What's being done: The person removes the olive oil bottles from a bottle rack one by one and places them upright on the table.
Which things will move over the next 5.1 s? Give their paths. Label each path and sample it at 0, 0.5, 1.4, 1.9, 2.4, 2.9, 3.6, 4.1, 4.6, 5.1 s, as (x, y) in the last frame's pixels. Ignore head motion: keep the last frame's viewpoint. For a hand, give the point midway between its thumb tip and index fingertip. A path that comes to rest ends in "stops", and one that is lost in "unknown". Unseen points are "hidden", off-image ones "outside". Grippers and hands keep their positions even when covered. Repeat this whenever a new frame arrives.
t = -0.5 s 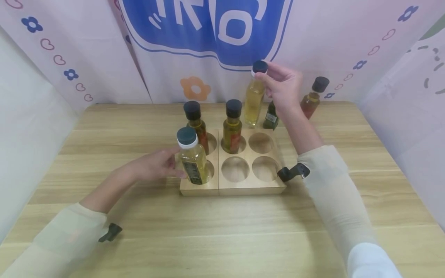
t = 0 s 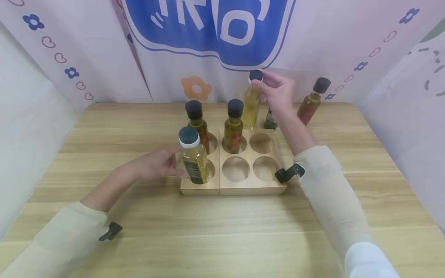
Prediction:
right hand: (247, 76) (246, 76) (250, 77) (261, 74) (262, 81) (245, 103) (229, 109) stops

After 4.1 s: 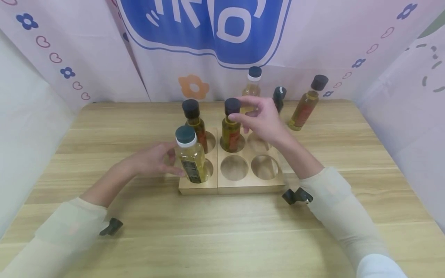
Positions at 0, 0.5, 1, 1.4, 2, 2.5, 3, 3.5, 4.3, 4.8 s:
olive oil bottle with red label and black cap: (231, 127) (231, 127) (231, 127) (232, 126) (233, 126) (234, 123) (235, 121) (235, 118) (234, 108) (233, 106)
right hand: (224, 109) (225, 109) (224, 110) (226, 109) (227, 107) (229, 102) (230, 98) (230, 95) (230, 86) (227, 82)

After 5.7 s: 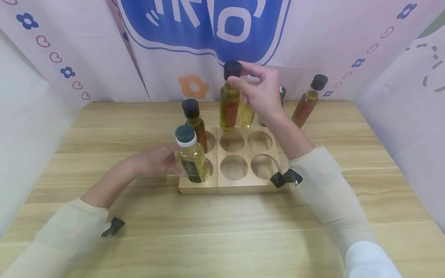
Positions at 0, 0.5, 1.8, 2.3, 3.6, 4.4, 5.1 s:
olive oil bottle with red label and black cap: (229, 98) (228, 94) (222, 100) stops
right hand: (223, 72) (221, 70) (214, 78) (213, 81) (213, 80) (222, 86) (238, 115)

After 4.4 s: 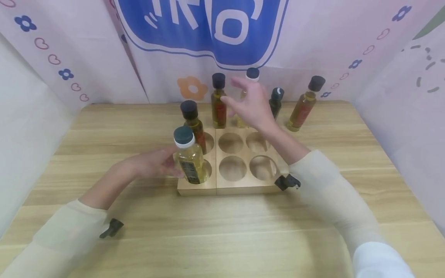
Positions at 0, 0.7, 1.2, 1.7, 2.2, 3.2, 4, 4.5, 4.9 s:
left hand: (183, 161) (183, 161) (182, 162) (182, 161) (182, 162) (173, 159) (168, 128) (175, 110) (183, 111)
right hand: (220, 87) (236, 116) (259, 140) (265, 149) stops

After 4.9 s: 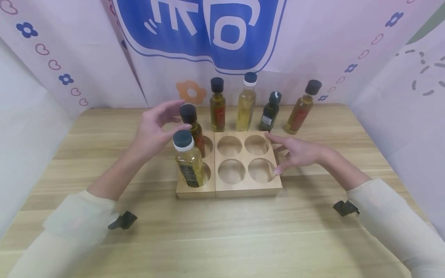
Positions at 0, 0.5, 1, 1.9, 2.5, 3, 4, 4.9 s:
olive oil bottle with red label and black cap: (194, 132) (194, 132) (195, 131) (195, 130) (196, 127) (195, 123) (195, 118) (194, 108)
left hand: (182, 115) (185, 114) (185, 115) (186, 111) (186, 105) (185, 100) (186, 93) (184, 80)

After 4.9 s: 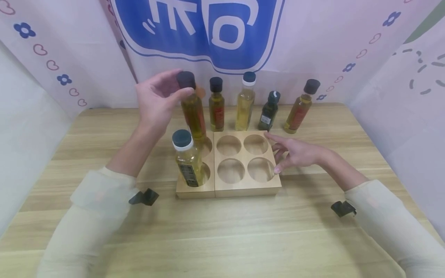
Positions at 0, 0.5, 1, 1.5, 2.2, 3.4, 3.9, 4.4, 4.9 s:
olive oil bottle with red label and black cap: (193, 108) (187, 101) (184, 101) (187, 106) stops
left hand: (183, 79) (177, 74) (175, 76) (177, 84) (178, 87) (171, 86) (169, 89) (174, 95) (179, 108)

